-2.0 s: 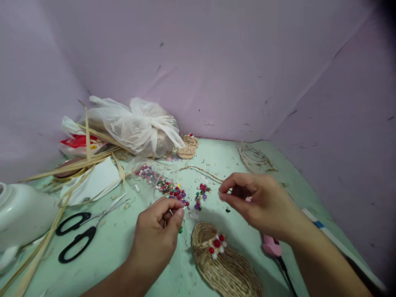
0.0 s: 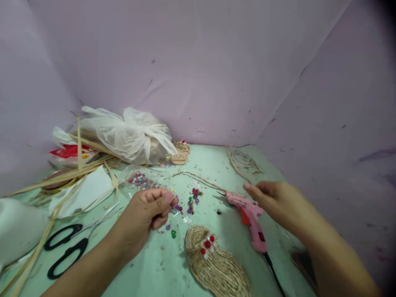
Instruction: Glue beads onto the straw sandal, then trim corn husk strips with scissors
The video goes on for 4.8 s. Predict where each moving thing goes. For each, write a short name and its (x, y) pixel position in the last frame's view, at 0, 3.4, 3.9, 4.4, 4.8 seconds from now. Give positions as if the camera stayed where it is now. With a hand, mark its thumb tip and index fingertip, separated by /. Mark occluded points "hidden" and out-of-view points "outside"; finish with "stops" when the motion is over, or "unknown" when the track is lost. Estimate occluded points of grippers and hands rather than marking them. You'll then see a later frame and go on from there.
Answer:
pink hot glue gun: (249, 213) hidden hidden (266, 230) (261, 230)
small white bead: (175, 196) hidden hidden (183, 235) (192, 241)
left hand: (178, 193)/(174, 207) (175, 223)/(173, 237) (177, 223)/(175, 236) (184, 234)/(182, 242) (193, 243)/(192, 248)

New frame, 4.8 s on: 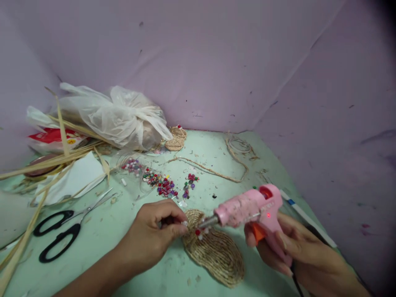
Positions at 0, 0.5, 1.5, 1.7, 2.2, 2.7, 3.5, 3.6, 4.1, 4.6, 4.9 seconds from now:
pink hot glue gun: (257, 211) (237, 192) (237, 195) stops
small white bead: (186, 224) (193, 230) (214, 261) (215, 259) (211, 266) (196, 222) (200, 225) stops
left hand: (186, 226)/(185, 230) (190, 225)/(189, 232) (208, 262)/(206, 262) (200, 264)/(209, 271) (204, 256)/(204, 267) (191, 220)/(198, 227) (190, 223)/(202, 227) (191, 221)/(201, 227) (194, 221)/(196, 233) (192, 214)/(191, 219) (197, 217)/(191, 222)
right hand: (272, 230)/(251, 236) (238, 200)/(232, 205) (212, 266)/(209, 268) (210, 269)/(204, 270) (210, 267)/(199, 272) (235, 218)/(227, 215) (219, 229)/(209, 226) stops

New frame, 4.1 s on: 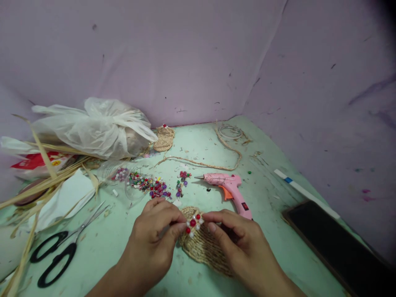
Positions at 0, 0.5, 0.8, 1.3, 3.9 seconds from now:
woven straw sandal with red and white beads: (205, 243) (204, 243) (204, 243) (204, 242) (205, 230)
left hand: (182, 221)/(185, 233) (178, 214)/(178, 220) (183, 217)/(180, 223) (186, 220)/(181, 226) (142, 219)/(153, 232)
right hand: (210, 225)/(200, 222) (210, 225)/(200, 223) (210, 225)/(201, 222) (210, 225)/(200, 222) (233, 159)/(236, 162)

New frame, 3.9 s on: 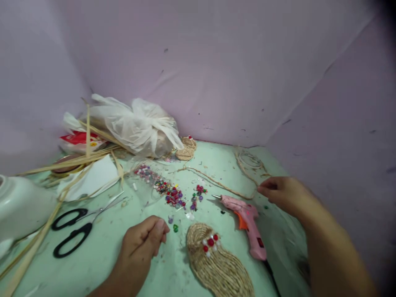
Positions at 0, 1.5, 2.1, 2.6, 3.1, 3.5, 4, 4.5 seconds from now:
small white bead: hidden hidden hidden hidden hidden hidden (184, 214) (190, 230)
left hand: (164, 220)/(167, 236) (151, 209)/(158, 215) (153, 211)/(161, 218) (154, 211)/(162, 219) (157, 211)/(163, 218) (157, 211)/(164, 217) (176, 212)/(183, 213) (194, 236)/(194, 239)
right hand: (255, 188)/(257, 192) (160, 184)/(161, 186) (153, 185)/(136, 175) (164, 179)/(160, 183) (151, 180)/(153, 183) (150, 181)/(150, 180) (182, 213)/(192, 228) (192, 222)/(196, 243)

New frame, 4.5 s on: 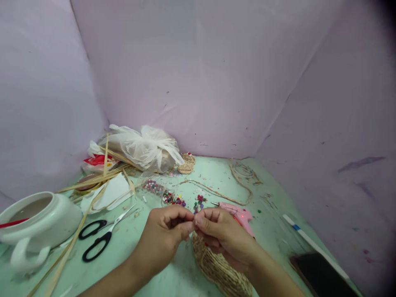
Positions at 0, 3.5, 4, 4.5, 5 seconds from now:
pink hot glue gun: (240, 217) hidden hidden (262, 232) (260, 226)
small white bead: (194, 221) (177, 198) (178, 200) (195, 240) (201, 241)
left hand: (197, 225)/(197, 228) (175, 199)/(173, 205) (175, 201)/(174, 206) (191, 239)/(195, 247) (197, 241)/(201, 247)

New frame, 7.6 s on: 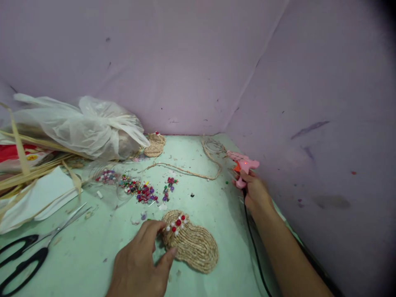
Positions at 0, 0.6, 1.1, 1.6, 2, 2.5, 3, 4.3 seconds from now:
woven straw sandal with red and white beads: (190, 242) (191, 241) (188, 235) (179, 237) (185, 234) (187, 237) (185, 228) (184, 233)
pink hot glue gun: (244, 166) (226, 168) (230, 172) stops
left hand: (165, 244)/(164, 229) (166, 245)/(165, 230) (168, 239)/(160, 218) (170, 250)/(169, 253) (177, 246)/(178, 253) (172, 251)/(172, 250) (140, 256)/(149, 248) (169, 245)/(173, 243)
right hand: (238, 171)/(239, 171) (226, 179)/(227, 177) (196, 245)/(202, 245) (186, 258)/(181, 243) (189, 244)/(181, 232) (190, 250)/(184, 241) (201, 263)/(195, 251) (189, 254)/(193, 248)

